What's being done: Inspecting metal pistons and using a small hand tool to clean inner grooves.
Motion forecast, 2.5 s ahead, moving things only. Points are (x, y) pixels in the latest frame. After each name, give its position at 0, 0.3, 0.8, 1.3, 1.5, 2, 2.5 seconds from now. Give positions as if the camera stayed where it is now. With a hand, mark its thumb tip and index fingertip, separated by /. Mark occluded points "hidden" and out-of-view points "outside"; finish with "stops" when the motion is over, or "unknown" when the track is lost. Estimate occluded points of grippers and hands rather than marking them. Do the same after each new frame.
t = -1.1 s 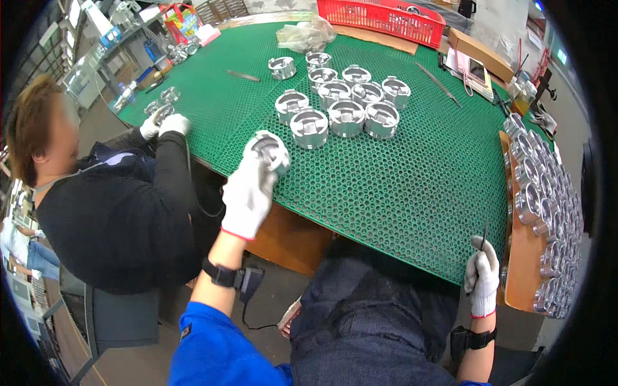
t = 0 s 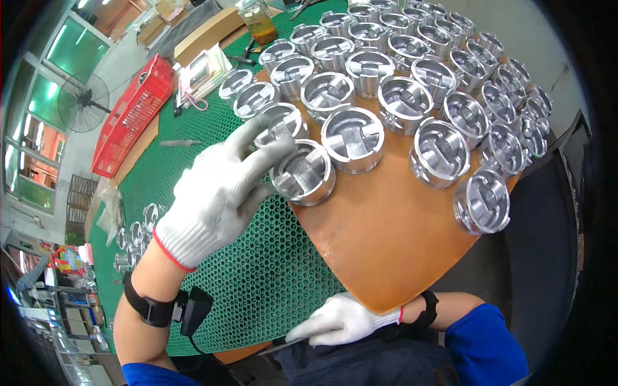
thin metal hand tool: (283, 345) (281, 351) (305, 322) (311, 285) (300, 306) (290, 314) hidden
bunch of silver metal pistons: (323, 118) (329, 116) (245, 214) (222, 253) stops
silver metal piston: (303, 172) (303, 175) (248, 272) (233, 291) (253, 315) (262, 318) (259, 320)
left hand: (257, 195)/(290, 144) (297, 148)/(342, 129) (238, 253)/(255, 233) (248, 311)/(240, 297) (252, 337)/(246, 326) (271, 344)/(257, 334) (267, 346)/(253, 334)
right hand: (315, 343)/(286, 336) (316, 344)/(286, 339) (326, 325)/(299, 318) (325, 304)/(304, 293) (319, 317)/(299, 302) (311, 327)/(293, 314) (277, 364)/(276, 351)

